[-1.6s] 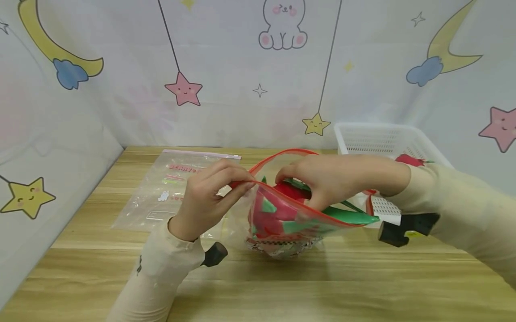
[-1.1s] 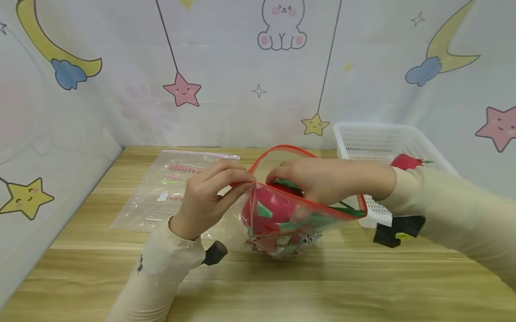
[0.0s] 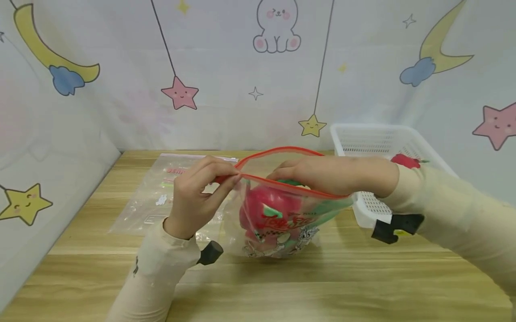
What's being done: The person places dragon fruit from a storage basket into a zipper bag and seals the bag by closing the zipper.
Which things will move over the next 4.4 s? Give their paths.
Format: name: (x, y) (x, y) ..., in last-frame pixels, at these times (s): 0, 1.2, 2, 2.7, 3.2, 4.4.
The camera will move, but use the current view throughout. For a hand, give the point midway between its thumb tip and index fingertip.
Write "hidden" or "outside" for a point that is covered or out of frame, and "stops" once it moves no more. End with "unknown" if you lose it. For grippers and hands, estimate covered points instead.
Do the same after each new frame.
left hand: (235, 178) (232, 169) (227, 165) (217, 160) (217, 150) (281, 159)
right hand: (271, 196) (311, 167) (359, 202) (356, 180) (343, 170) (334, 156)

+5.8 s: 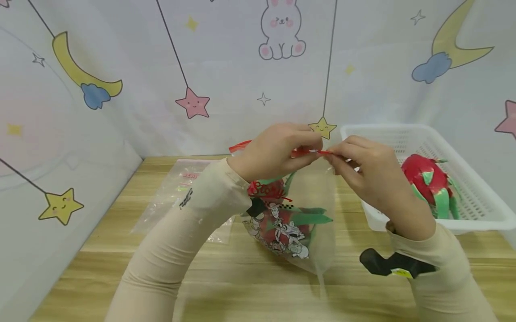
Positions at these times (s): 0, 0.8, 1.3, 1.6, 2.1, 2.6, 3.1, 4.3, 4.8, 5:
red dragon fruit with green leaves: (282, 233) (285, 233) (287, 237) (289, 238) (290, 238) (291, 238) (294, 238) (295, 237) (294, 234) (294, 233)
left hand: (310, 157) (290, 160) (274, 161) (267, 162) (260, 163) (251, 164) (242, 165) (224, 162) (231, 153) (231, 151)
right hand: (321, 161) (327, 164) (335, 163) (337, 162) (343, 160) (349, 160) (352, 159) (359, 162) (357, 154) (354, 152)

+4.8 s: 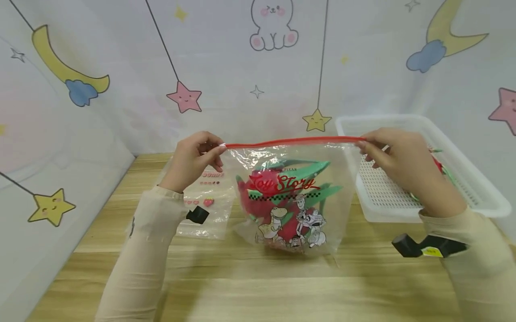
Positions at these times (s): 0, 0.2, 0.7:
left hand: (223, 149) (224, 147) (230, 140)
right hand: (351, 147) (349, 145) (343, 137)

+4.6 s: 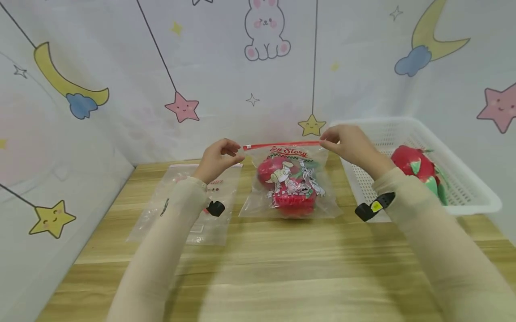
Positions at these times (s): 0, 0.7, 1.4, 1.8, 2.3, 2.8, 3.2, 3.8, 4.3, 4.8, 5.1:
clear Berry Bunny bag with pink zipper: (187, 203) (187, 203) (187, 203) (188, 200) (190, 207) (194, 218) (205, 234) (222, 254) (236, 271) (259, 280) (272, 280)
left hand: (238, 153) (222, 186) (211, 215) (211, 221) (217, 228) (223, 241) (235, 259) (250, 281) (261, 308) outside outside
right hand: (315, 144) (300, 176) (307, 187) (330, 177) stops

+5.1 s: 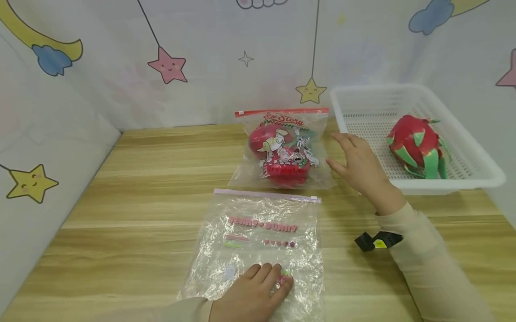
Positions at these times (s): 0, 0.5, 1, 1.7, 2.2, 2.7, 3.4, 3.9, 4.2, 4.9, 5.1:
clear Berry Bunny bag with pink zipper: (260, 253) (275, 254) (279, 255) (276, 253) (276, 253) (276, 253) (274, 254) (275, 257) (276, 258) (273, 251) (276, 249)
left hand: (285, 302) (303, 302) (305, 302) (261, 236) (241, 201) (225, 188) (227, 196) (226, 194) (225, 193) (219, 181) (218, 177)
right hand: (326, 147) (324, 149) (319, 153) (312, 171) (308, 193) (316, 196) (318, 202) (322, 201) (323, 200) (328, 185) (335, 178)

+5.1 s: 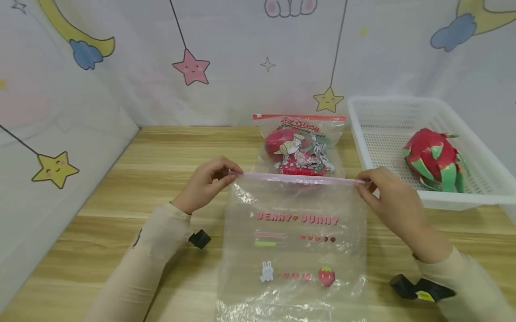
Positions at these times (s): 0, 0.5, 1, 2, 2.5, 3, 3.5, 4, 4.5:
clear Berry Bunny bag with pink zipper: (294, 246) (301, 235) (296, 210) (299, 207) (302, 209) (302, 220) (296, 226) (291, 229) (293, 235)
left hand: (236, 174) (235, 161) (224, 140) (233, 145) (242, 157) (254, 167) (255, 167) (256, 168) (262, 173)
right hand: (352, 183) (362, 165) (378, 139) (377, 142) (369, 145) (351, 156) (343, 160) (335, 166) (316, 179)

